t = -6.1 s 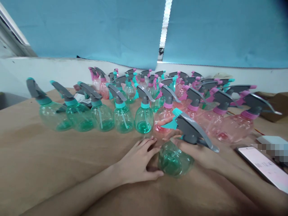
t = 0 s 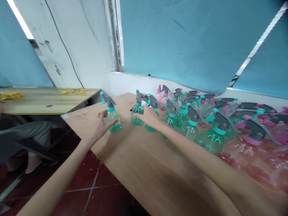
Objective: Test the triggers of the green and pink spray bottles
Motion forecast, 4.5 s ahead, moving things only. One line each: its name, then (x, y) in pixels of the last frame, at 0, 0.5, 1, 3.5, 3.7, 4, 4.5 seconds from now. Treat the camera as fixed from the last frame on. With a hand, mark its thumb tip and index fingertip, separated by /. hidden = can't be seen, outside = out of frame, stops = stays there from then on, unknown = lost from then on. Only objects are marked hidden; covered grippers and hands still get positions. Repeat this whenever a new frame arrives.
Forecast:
green spray bottle: (112, 118) (123, 110) (124, 109) (168, 111) stops
green spray bottle: (138, 113) hidden hidden (278, 189) (276, 188) (274, 186) (272, 187)
left hand: (117, 119)/(109, 112) (124, 109)/(121, 105) (126, 110)/(122, 104) (235, 201)/(232, 170) (236, 200)/(233, 173) (235, 199)/(230, 172) (235, 199)/(228, 174)

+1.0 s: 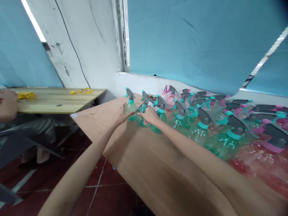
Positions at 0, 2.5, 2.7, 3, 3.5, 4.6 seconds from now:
green spray bottle: (131, 109) (177, 112) stops
left hand: (133, 110)/(129, 104) (253, 211)/(248, 177) (254, 211)/(250, 180) (253, 210)/(245, 180) (253, 210)/(243, 181) (242, 202)/(242, 179)

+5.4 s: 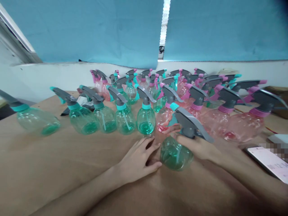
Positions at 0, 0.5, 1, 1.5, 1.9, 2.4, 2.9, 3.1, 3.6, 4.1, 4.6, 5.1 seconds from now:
green spray bottle: (178, 149) (178, 149) (177, 149) (178, 149) (178, 149) (178, 149) (178, 149) (178, 149) (178, 149) (179, 155) (178, 152) (178, 152)
right hand: (175, 136)/(166, 127) (173, 134)/(165, 137) (171, 133)/(160, 122) (170, 134)/(162, 133) (171, 133)/(162, 131) (172, 134)/(167, 137) (173, 134)/(164, 132) (172, 134)/(168, 137) (174, 135)/(168, 135) (174, 139)/(172, 139) (168, 135)/(160, 128) (168, 134)/(158, 122)

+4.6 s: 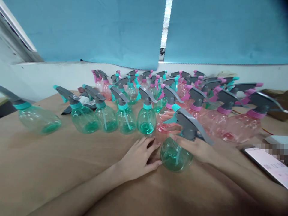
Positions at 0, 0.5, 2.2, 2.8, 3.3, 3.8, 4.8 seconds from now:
right hand: (169, 134)/(161, 127) (169, 133)/(159, 121) (170, 134)/(160, 124) (175, 137)/(170, 131) (169, 135)/(161, 129) (169, 132)/(161, 123) unknown

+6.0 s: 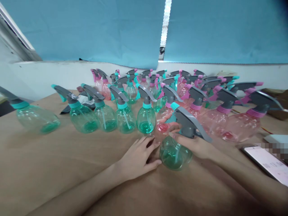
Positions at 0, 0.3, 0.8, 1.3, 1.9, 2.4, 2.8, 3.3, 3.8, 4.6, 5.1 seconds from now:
green spray bottle: (177, 149) (178, 150) (177, 148) (155, 156) (126, 165) (57, 175) (54, 136) (59, 127) (61, 122) (61, 118) (61, 118)
green spray bottle: (82, 117) (82, 117) (82, 117) (82, 117) (82, 117) (82, 117) (82, 117) (81, 123) (79, 126) (126, 159) (178, 151)
right hand: (170, 133)/(166, 136) (171, 133)/(169, 129) (168, 131)/(158, 119) unknown

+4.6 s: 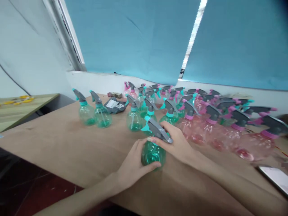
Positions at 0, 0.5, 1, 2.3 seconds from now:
green spray bottle: (154, 151) (195, 153) (199, 156) (206, 155)
left hand: (159, 163)/(152, 139) (208, 171)/(195, 141) (199, 168)/(193, 142) (185, 162)/(185, 148)
right hand: (151, 138)/(159, 136) (194, 137)/(192, 130) unknown

